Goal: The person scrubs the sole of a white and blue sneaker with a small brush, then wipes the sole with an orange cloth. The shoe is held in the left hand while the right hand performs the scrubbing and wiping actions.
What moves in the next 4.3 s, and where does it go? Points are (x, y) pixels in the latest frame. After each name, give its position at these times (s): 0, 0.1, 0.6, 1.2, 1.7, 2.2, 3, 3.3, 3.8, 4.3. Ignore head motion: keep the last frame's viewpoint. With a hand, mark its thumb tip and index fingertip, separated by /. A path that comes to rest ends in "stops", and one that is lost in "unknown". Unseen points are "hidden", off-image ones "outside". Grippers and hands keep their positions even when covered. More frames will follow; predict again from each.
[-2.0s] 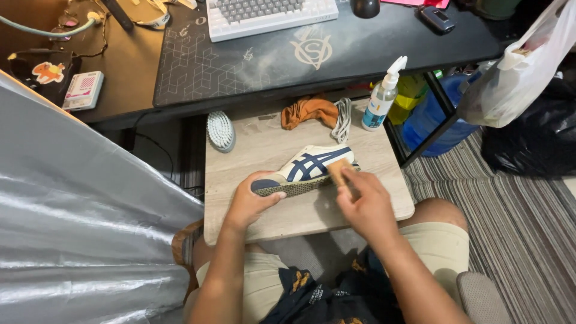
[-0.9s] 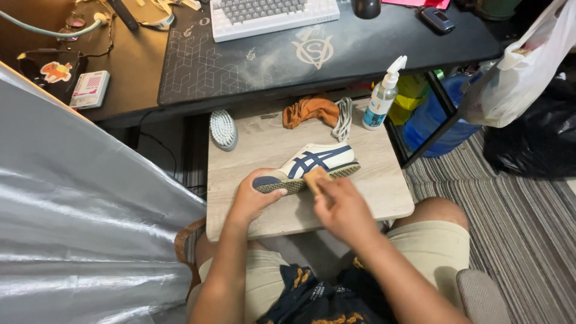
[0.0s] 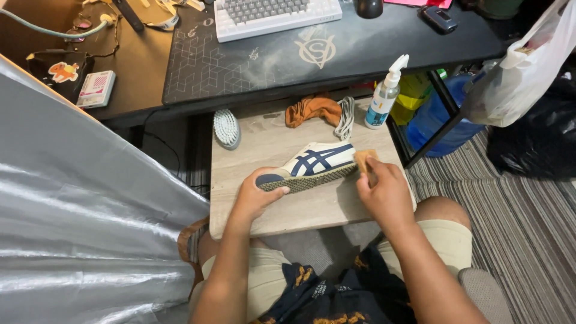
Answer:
small wooden brush: (364, 163) (371, 162) (364, 182) (349, 205) (361, 163) (327, 177) (380, 173) (365, 167) (321, 179) (361, 167)
right hand: (365, 176)/(369, 158) (371, 174)/(376, 156) (366, 195)/(367, 177) (353, 219)/(348, 203) (360, 177)/(362, 160) (326, 191)/(327, 173) (386, 172)/(383, 160) (369, 176)/(370, 160) (325, 195)/(321, 176) (362, 182)/(364, 167)

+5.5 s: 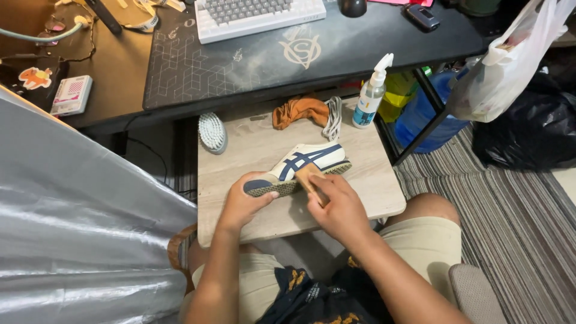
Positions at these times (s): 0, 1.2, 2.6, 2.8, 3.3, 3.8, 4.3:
small wooden brush: (311, 180) (346, 170) (358, 165) (355, 168) (309, 184) (329, 178) (367, 167)
right hand: (310, 197)/(311, 179) (345, 185)/(347, 167) (358, 177)/(361, 161) (355, 182)/(359, 165) (310, 200)/(310, 182) (329, 195)/(329, 178) (369, 178)/(371, 161)

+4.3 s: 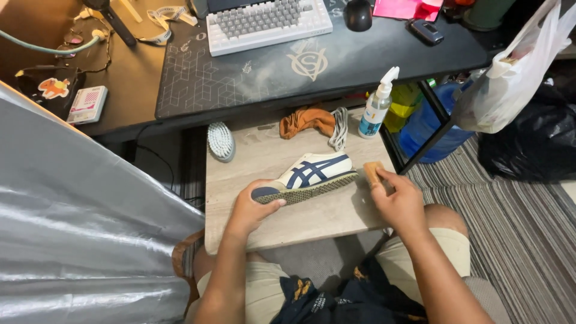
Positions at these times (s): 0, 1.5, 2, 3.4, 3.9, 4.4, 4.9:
small wooden brush: (373, 176) (354, 179) (373, 169) (364, 172) (356, 174) (309, 188) (351, 176)
right hand: (375, 186)/(378, 169) (356, 194)/(356, 178) (375, 180)/(379, 161) (364, 185)/(367, 168) (359, 185)/(361, 168) (313, 202)/(310, 183) (354, 187)/(356, 172)

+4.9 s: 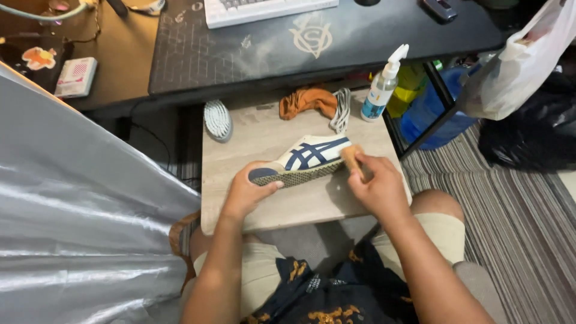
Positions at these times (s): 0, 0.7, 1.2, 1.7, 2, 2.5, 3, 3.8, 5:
small wooden brush: (352, 160) (360, 157) (310, 171) (351, 160) (363, 158) (362, 158) (323, 168) (366, 152) (328, 165)
right hand: (355, 172)/(358, 156) (363, 170)/(365, 154) (310, 187)/(312, 167) (353, 174)/(356, 157) (364, 170)/(369, 153) (362, 170)/(366, 154) (319, 188)/(321, 170) (379, 170)/(372, 141) (316, 177)/(323, 153)

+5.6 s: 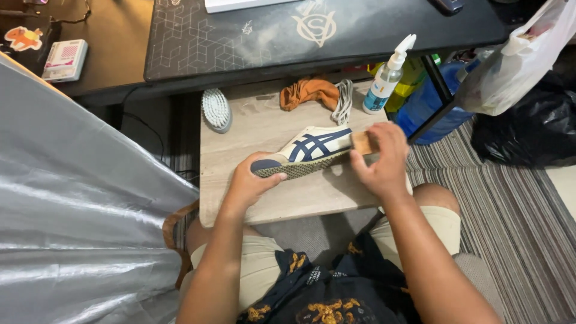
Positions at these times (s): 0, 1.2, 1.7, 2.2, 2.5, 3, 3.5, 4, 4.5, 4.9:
white and blue sneaker: (305, 153) (304, 153) (304, 151) (303, 152) (309, 152) (310, 148) (314, 143) (311, 150) (312, 148) (314, 144)
small wooden brush: (365, 142) (361, 147) (314, 164) (329, 154) (340, 149) (311, 167) (298, 167) (349, 148) (310, 169) (295, 173)
left hand: (287, 181)/(276, 157) (287, 181)/(277, 157) (287, 181)/(277, 157) (289, 179)/(277, 157) (296, 178)/(279, 153) (295, 180)/(284, 152) (294, 184)/(284, 155) (299, 180)/(284, 154) (297, 183)/(285, 157) (296, 185)/(286, 157)
right hand: (353, 152)/(367, 133) (350, 156)/(365, 140) (301, 173)/(312, 153) (313, 168)/(329, 143) (325, 163)/(338, 137) (298, 179)/(314, 151) (283, 184)/(297, 153) (337, 159)/(354, 135) (294, 185)/(310, 158) (282, 191)/(293, 159)

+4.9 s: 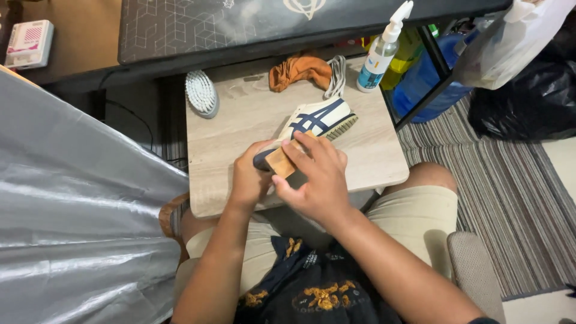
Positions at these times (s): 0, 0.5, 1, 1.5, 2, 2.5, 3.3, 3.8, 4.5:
small wooden brush: (285, 159) (337, 130) (313, 155) (310, 148) (283, 157) (319, 143) (307, 151) (281, 161) (326, 138)
right hand: (272, 179)/(283, 145) (329, 142)/(338, 117) (302, 171)/(314, 143) (297, 163)/(312, 139) (271, 176)/(282, 143) (307, 160)/(315, 136) (294, 165)/(307, 140) (269, 179)/(279, 148) (316, 153)/(328, 126)

